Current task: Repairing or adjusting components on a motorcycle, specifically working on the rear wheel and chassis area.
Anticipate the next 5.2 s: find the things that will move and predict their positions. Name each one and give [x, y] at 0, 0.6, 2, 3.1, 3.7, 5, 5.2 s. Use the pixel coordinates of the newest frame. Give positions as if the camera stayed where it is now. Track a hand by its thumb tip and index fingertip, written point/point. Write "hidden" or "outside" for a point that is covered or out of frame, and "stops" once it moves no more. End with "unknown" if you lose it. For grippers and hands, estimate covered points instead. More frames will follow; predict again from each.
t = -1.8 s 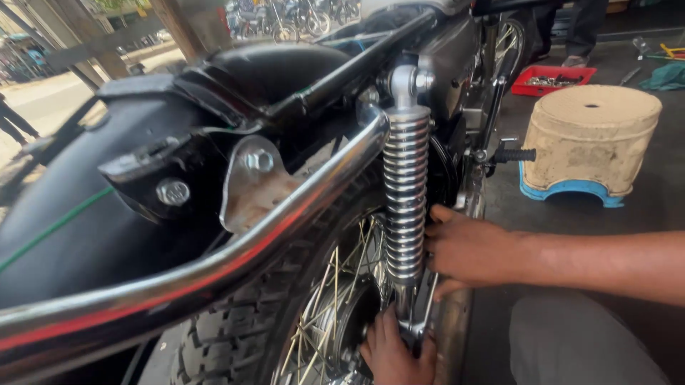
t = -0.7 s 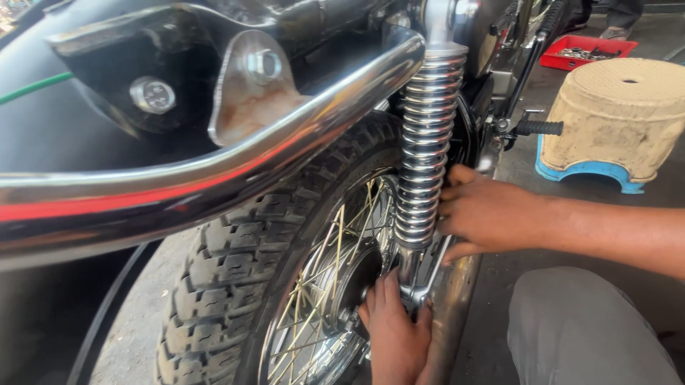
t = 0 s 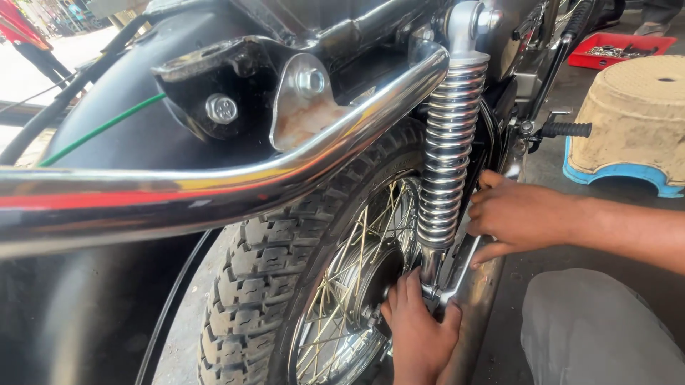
chrome ring spanner: [471, 253] [471, 259] [483, 262] [468, 259] [484, 262] [462, 259] [469, 253]
right hand: [478, 271]/[482, 238] [478, 273]/[487, 248] [492, 272]/[493, 244] [473, 275]/[477, 238] [486, 277]/[497, 250] [472, 274]/[471, 232] [475, 273]/[476, 236]

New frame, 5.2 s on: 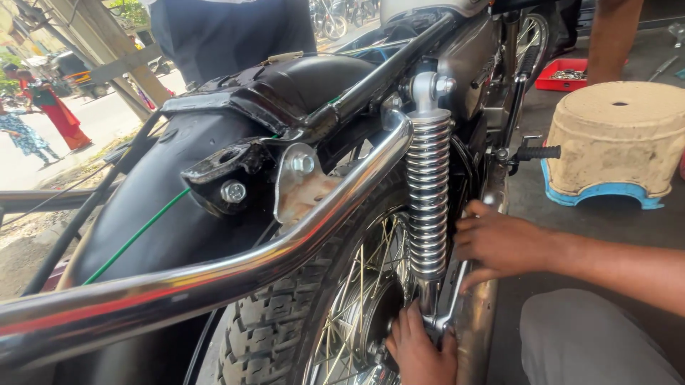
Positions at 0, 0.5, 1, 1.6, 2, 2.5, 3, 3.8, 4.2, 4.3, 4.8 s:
chrome ring spanner: [460, 278] [466, 277] [473, 278] [468, 282] [472, 279] [468, 282] [456, 276] [474, 282] stops
right hand: [468, 297]/[465, 261] [474, 294]/[474, 259] [478, 293]/[494, 270] [477, 299]/[486, 270] [479, 296]/[484, 262] [470, 299]/[481, 273] [465, 295]/[463, 261] [478, 300]/[484, 270] [475, 304]/[480, 275] [474, 304]/[482, 278] [478, 299]/[484, 268]

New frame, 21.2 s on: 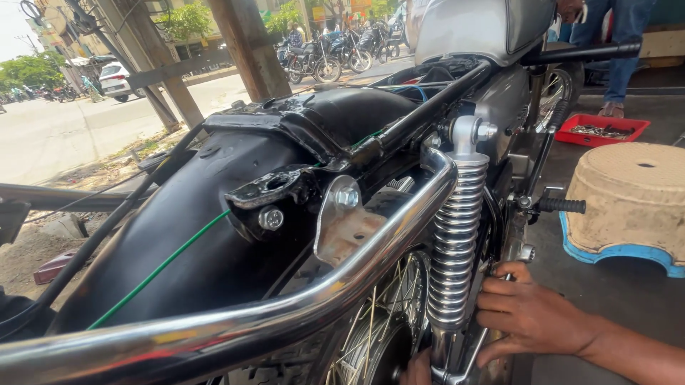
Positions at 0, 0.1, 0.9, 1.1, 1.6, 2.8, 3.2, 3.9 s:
chrome ring spanner: [479, 340] [478, 340] [472, 325] [475, 326] [481, 329] [472, 326] [477, 332] [477, 330]
right hand: [482, 366]/[491, 325] [483, 366]/[491, 325] [478, 351]/[483, 315] [478, 348]/[483, 318] [484, 352]/[495, 324] [476, 356]/[481, 324] stops

